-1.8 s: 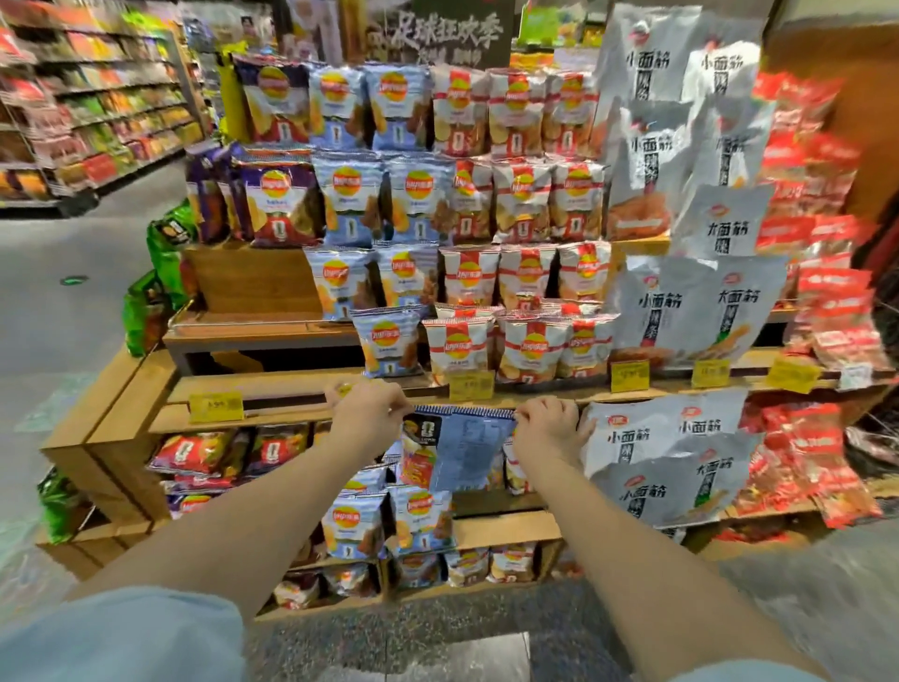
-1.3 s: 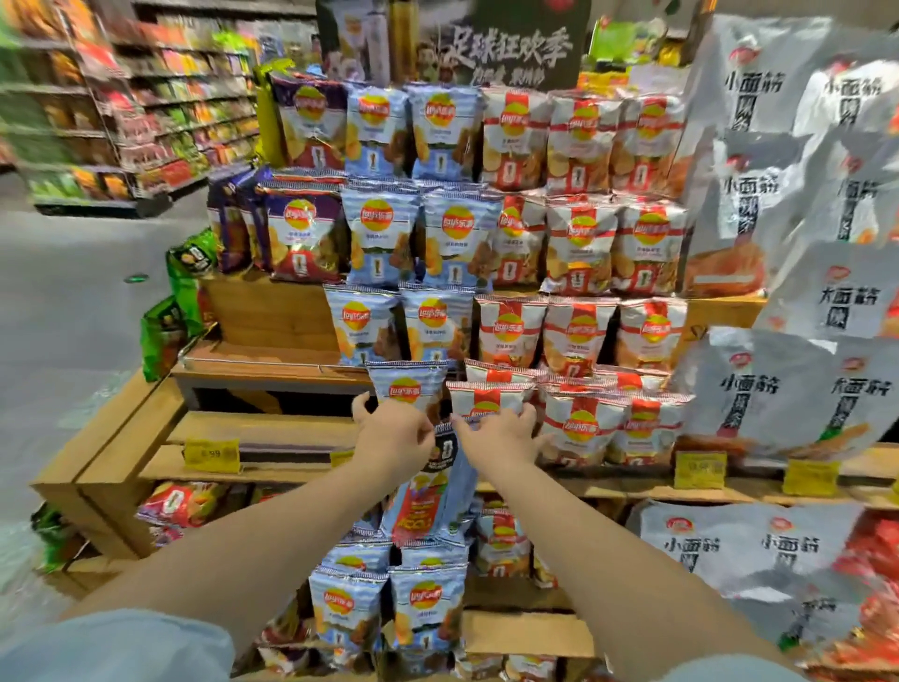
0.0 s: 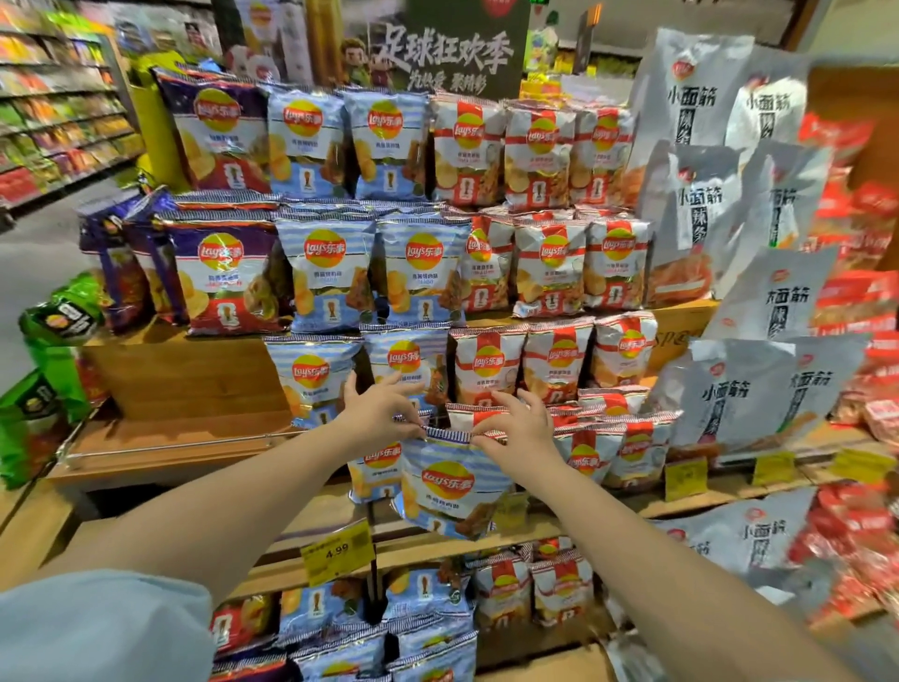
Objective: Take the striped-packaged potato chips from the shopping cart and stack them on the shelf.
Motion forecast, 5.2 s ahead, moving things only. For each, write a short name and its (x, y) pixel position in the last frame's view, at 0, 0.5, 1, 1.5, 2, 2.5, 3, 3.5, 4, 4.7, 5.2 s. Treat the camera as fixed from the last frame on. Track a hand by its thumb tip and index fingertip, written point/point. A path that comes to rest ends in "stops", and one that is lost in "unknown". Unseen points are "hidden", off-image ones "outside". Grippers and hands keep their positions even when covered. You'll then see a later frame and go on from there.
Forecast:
blue striped Lay's chip bag: (449, 485) (377, 475) (372, 463) (389, 460) (384, 463) (389, 476) (389, 480) (392, 476) (393, 477) (390, 475) (386, 474)
left hand: (425, 427)/(426, 435) (344, 426)/(347, 433) (334, 426)/(339, 428) (354, 425)/(355, 427) (349, 425)/(349, 427) (361, 459)/(342, 442) (358, 482)/(333, 453) (361, 457)/(356, 439) (362, 455)/(357, 449) (353, 451)/(355, 435) (365, 452)/(316, 424)
right hand: (470, 432)/(470, 432) (420, 430)/(426, 426) (421, 418)/(423, 426) (435, 412)/(437, 417) (413, 429)/(419, 412) (424, 461)/(429, 444) (418, 435)/(425, 432) (432, 434)/(433, 439) (428, 430)/(432, 436) (414, 449)/(415, 413) (412, 449)/(413, 415)

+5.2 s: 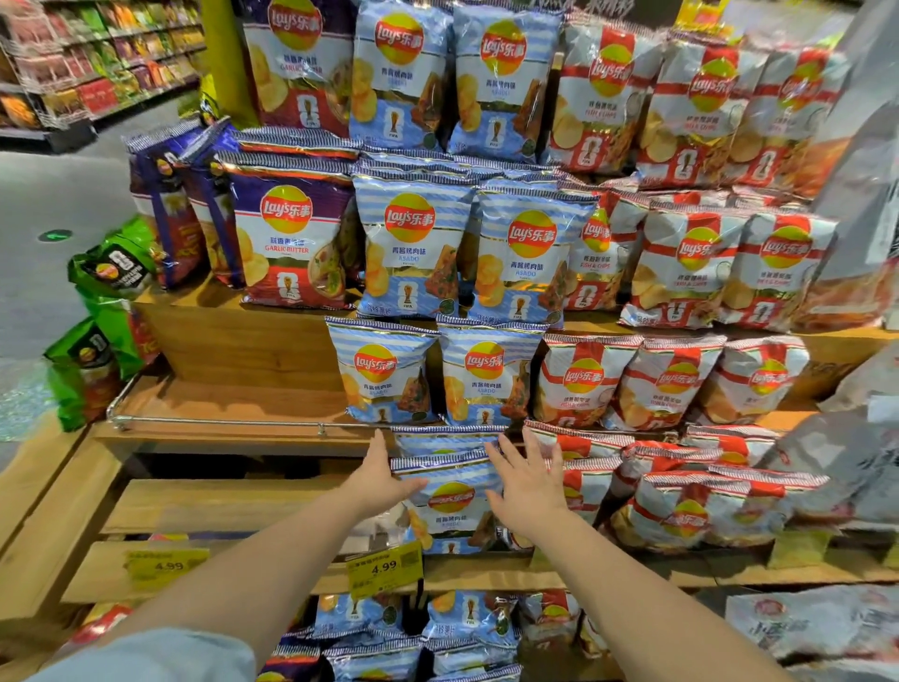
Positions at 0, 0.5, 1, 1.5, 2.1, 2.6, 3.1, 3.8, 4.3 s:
blue striped Lay's chip bag: (449, 502) (464, 504) (462, 503) (474, 505) (473, 503) (488, 509) stops
left hand: (430, 476)/(375, 426) (461, 480)/(407, 418) (450, 475)/(394, 412) (474, 484)/(423, 417) (476, 473)/(413, 412) (491, 478)/(436, 424) (473, 458)/(423, 397) (461, 533)/(429, 445) outside/(311, 659)
right hand: (485, 480)/(488, 435) (507, 486)/(506, 443) (501, 478)/(499, 433) (511, 487)/(511, 440) (519, 501)/(512, 448) (549, 512)/(532, 457) (544, 494)/(545, 441) (483, 517)/(498, 465) outside/(404, 647)

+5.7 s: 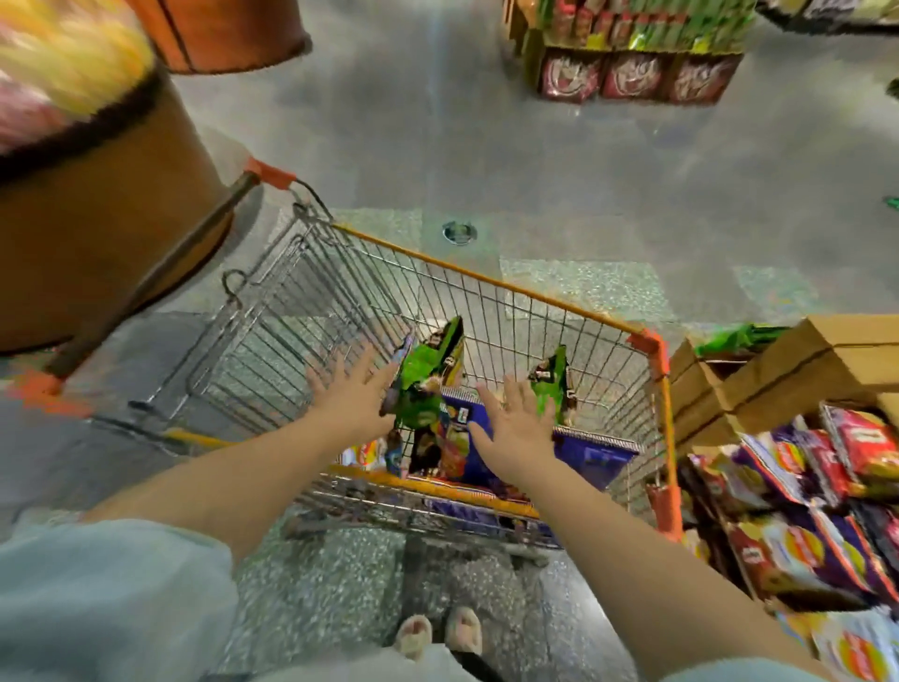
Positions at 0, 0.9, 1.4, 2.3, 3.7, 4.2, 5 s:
blue striped Lay's chip bag: (368, 454) (354, 429) (368, 444) (380, 447) (358, 426) (421, 435) (696, 473)
blue striped Lay's chip bag: (399, 363) (399, 363) (399, 363) (394, 366) (373, 324) (466, 313) outside
left hand: (399, 412)/(393, 356) (335, 413)/(327, 415) (347, 451)/(337, 453) (381, 424)/(368, 435) (368, 404)/(362, 408) unknown
right hand: (471, 417)/(480, 377) (381, 364)/(399, 339) (391, 358)/(417, 346) (411, 356)/(401, 350) (408, 344)/(392, 322) (502, 307)/(493, 281) outside

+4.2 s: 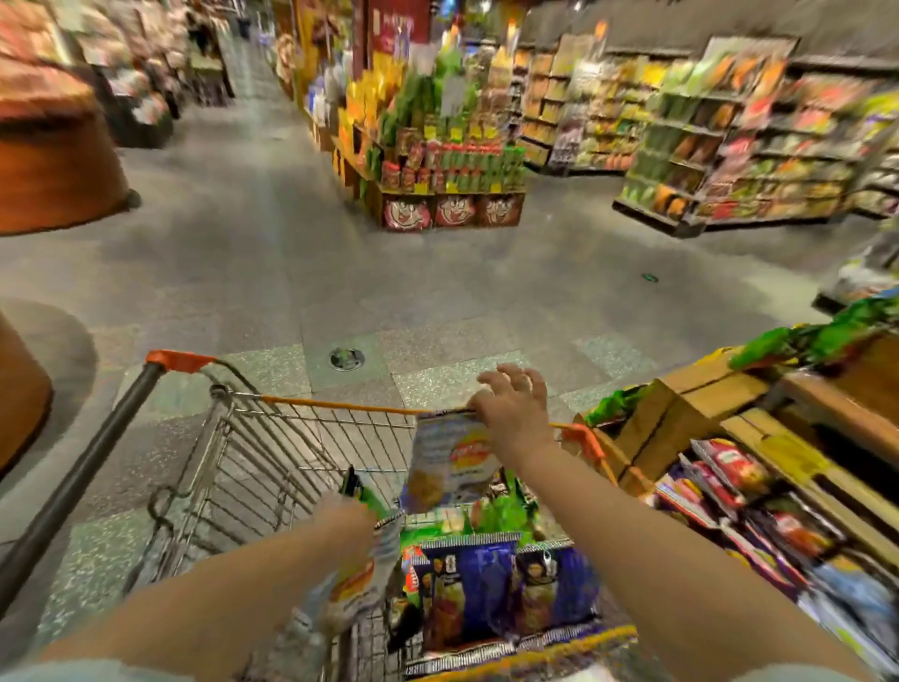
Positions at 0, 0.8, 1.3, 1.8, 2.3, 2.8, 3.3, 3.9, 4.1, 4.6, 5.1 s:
blue striped Lay's chip bag: (439, 601) (701, 535) outside outside outside outside outside outside outside outside outside
blue striped Lay's chip bag: (452, 460) outside outside outside outside outside outside outside outside outside outside
right hand: (484, 445)/(474, 424) outside outside outside outside outside outside outside outside outside outside

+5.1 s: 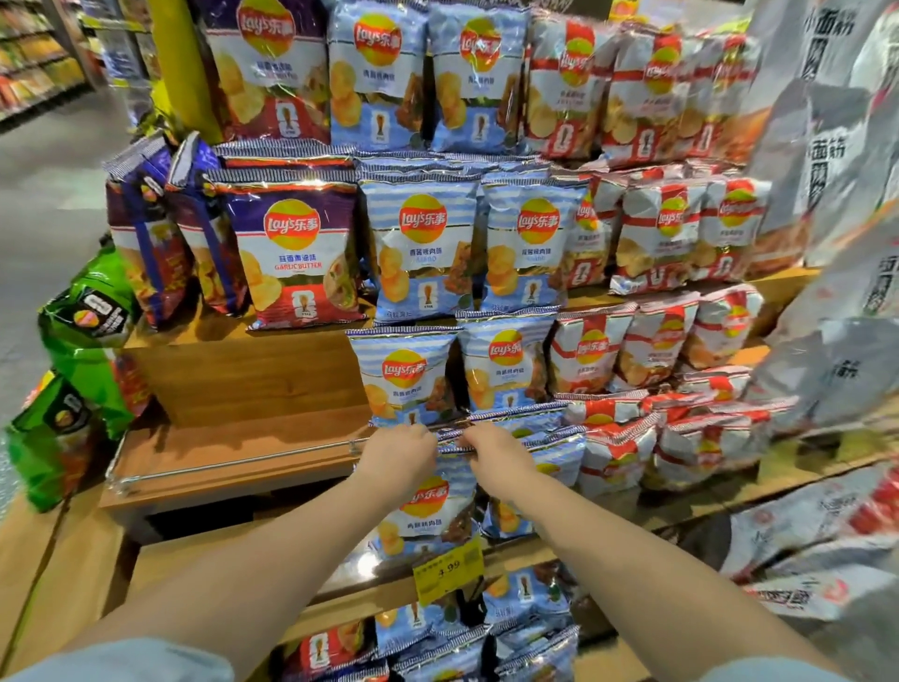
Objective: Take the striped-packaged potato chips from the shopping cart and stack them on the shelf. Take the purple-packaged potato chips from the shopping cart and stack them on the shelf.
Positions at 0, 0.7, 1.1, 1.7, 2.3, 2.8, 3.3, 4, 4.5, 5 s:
blue striped Lay's chip bag: (447, 443) (447, 443) (447, 443) (447, 443) (414, 451) (419, 449) (424, 461) stops
left hand: (434, 439)/(426, 439) (386, 507)/(375, 483) (367, 481)/(373, 497) (362, 480)/(377, 467) (379, 448)/(377, 428) (363, 438)/(370, 442) (386, 431)/(364, 374) outside/(318, 586) unknown
right hand: (474, 447)/(460, 439) (472, 467)/(464, 473) (491, 469)/(478, 475) (497, 466)/(476, 462) (473, 427)/(462, 411) (486, 428)/(467, 423) (428, 404)/(422, 382) (450, 552)/(437, 522) outside unknown

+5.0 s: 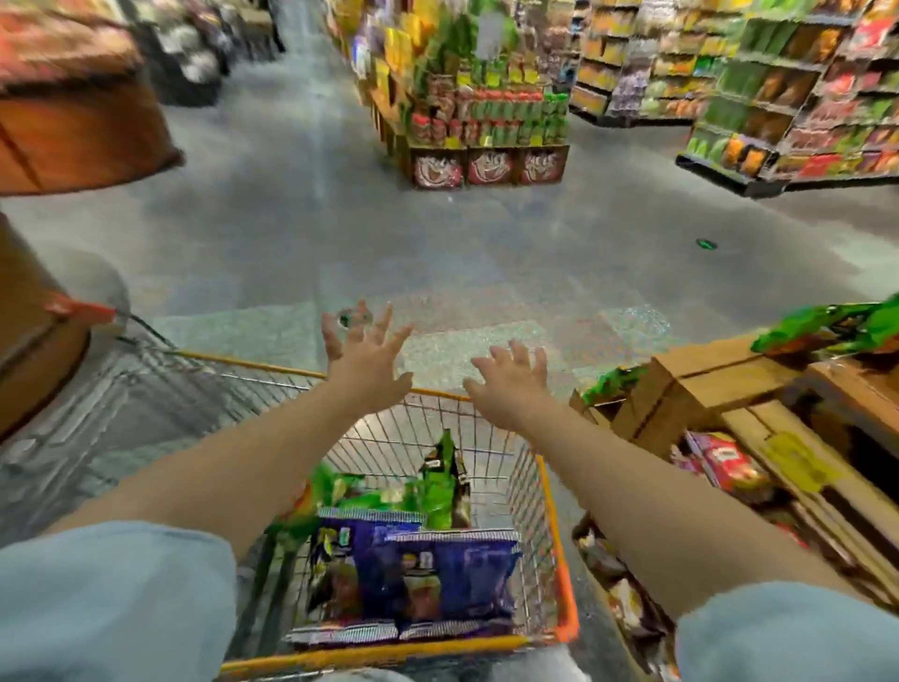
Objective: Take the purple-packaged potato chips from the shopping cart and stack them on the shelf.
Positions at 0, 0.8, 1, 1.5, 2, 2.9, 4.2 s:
purple Lay's chip bag: (452, 577) (452, 577) (452, 577) (458, 584) (456, 581) (523, 485) outside
left hand: (415, 367)/(410, 315) (407, 519)/(403, 495) (418, 555)/(407, 530) (451, 561)/(436, 538) (453, 542)/(446, 538) (536, 438)/(529, 444) outside
right hand: (465, 374)/(473, 355) (459, 477)/(484, 480) (481, 509)/(513, 523) (523, 571)/(513, 545) (526, 557)/(509, 540) (545, 435)/(548, 473) outside

